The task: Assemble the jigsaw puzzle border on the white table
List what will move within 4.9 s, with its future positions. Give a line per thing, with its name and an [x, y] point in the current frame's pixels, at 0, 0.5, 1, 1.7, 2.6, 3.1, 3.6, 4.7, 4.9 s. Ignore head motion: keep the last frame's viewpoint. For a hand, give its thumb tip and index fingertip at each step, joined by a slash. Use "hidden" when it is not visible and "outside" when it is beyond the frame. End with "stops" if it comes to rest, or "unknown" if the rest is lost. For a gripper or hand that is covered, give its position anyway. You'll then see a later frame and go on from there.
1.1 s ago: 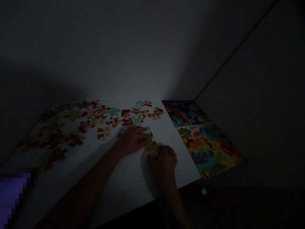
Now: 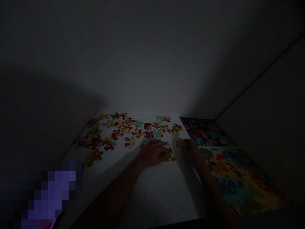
yellow-green puzzle piece: [181, 144] [177, 138] [176, 138] hidden hidden [180, 142] stops
red and green puzzle piece: [137, 133] [137, 133] [137, 133] [137, 133] [137, 133] [137, 133] [138, 134] [143, 135] [154, 140]
left hand: [167, 156]/[169, 152] [167, 156]/[169, 152] [167, 156]/[169, 152] [163, 147]/[165, 144] [129, 144]/[127, 137] [131, 145]/[133, 136] [133, 145]/[131, 137] [133, 144]/[131, 136] [133, 144]/[130, 134]
right hand: [183, 145]/[182, 140] [181, 141]/[180, 137] [180, 140]/[179, 138] [169, 129]/[170, 126] [169, 130]/[169, 128] [158, 131]/[156, 129] [138, 136]/[143, 131] [145, 133]/[150, 133] [156, 145]/[161, 144]

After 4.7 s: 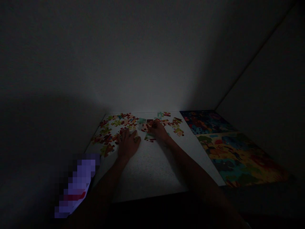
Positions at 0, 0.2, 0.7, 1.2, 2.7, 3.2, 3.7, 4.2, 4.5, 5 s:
red and green puzzle piece: [145, 128] [154, 131] [166, 139] [181, 155] [176, 154] [176, 154] [176, 153] [176, 153] [176, 152] [177, 155]
left hand: [138, 137]/[136, 131] [138, 137]/[135, 129] [138, 136]/[136, 130] [143, 140]/[146, 135] [172, 145]/[174, 142] [171, 145]/[175, 142] [172, 146]/[175, 142] [171, 145]/[175, 142] [172, 146]/[174, 142] [177, 153]/[175, 140]
right hand: [146, 127]/[151, 126] [157, 134]/[161, 134] [171, 139]/[174, 139] [184, 152]/[186, 151] [175, 160]/[177, 154] [175, 159]/[176, 153] [176, 159]/[176, 152] [176, 159]/[175, 153] [176, 159]/[175, 152] [193, 161]/[187, 158]

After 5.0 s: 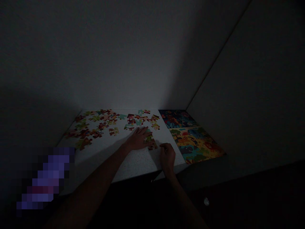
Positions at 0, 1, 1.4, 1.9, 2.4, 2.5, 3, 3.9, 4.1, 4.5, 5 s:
left hand: [152, 143]/[152, 134] [152, 143]/[151, 133] [152, 144]/[151, 133] [152, 145]/[151, 133] [152, 145]/[151, 133] [152, 145]/[151, 133] [151, 144]/[151, 133] [151, 140]/[152, 133] [149, 137]/[151, 132] [147, 139]/[151, 134] [149, 141]/[151, 135]
right hand: [163, 148]/[159, 147] [160, 147]/[156, 147] [161, 136]/[158, 134] [159, 117]/[156, 116] [155, 118]/[153, 117] [154, 118]/[152, 117] [159, 119]/[156, 117] [145, 119]/[144, 116] stops

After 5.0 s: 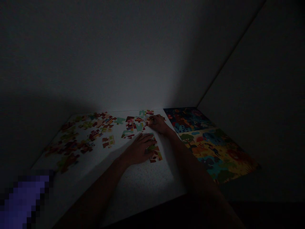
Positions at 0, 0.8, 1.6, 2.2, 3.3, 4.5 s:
red and orange puzzle piece: [150, 122] [153, 123] [158, 139] [163, 156] [158, 162] [158, 162]

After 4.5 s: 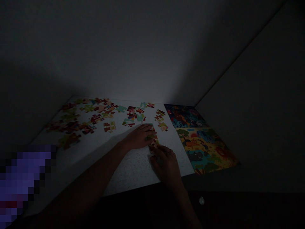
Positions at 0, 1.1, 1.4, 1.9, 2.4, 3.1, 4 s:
left hand: [152, 140]/[156, 134] [152, 140]/[156, 134] [153, 140]/[156, 134] [154, 139]/[156, 133] [148, 137]/[151, 133] [154, 157]/[155, 144] [153, 156]/[154, 143]
right hand: [153, 158]/[152, 149] [153, 158]/[152, 149] [153, 158]/[153, 148] [160, 155]/[158, 150] [170, 153]/[164, 148] [171, 138]/[166, 132] unknown

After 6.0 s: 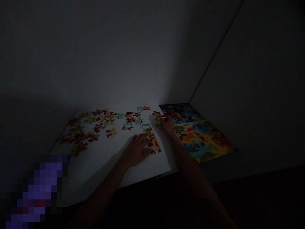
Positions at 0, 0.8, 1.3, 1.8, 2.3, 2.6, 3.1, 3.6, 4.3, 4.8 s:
olive and red puzzle piece: [159, 120] [162, 134] [162, 149] [159, 155] [158, 157] stops
right hand: [160, 116]/[161, 117] [165, 132]/[165, 130] [166, 146]/[166, 143] [163, 156]/[162, 149] [162, 158]/[161, 151] [159, 161]/[157, 154] [158, 163]/[155, 155] stops

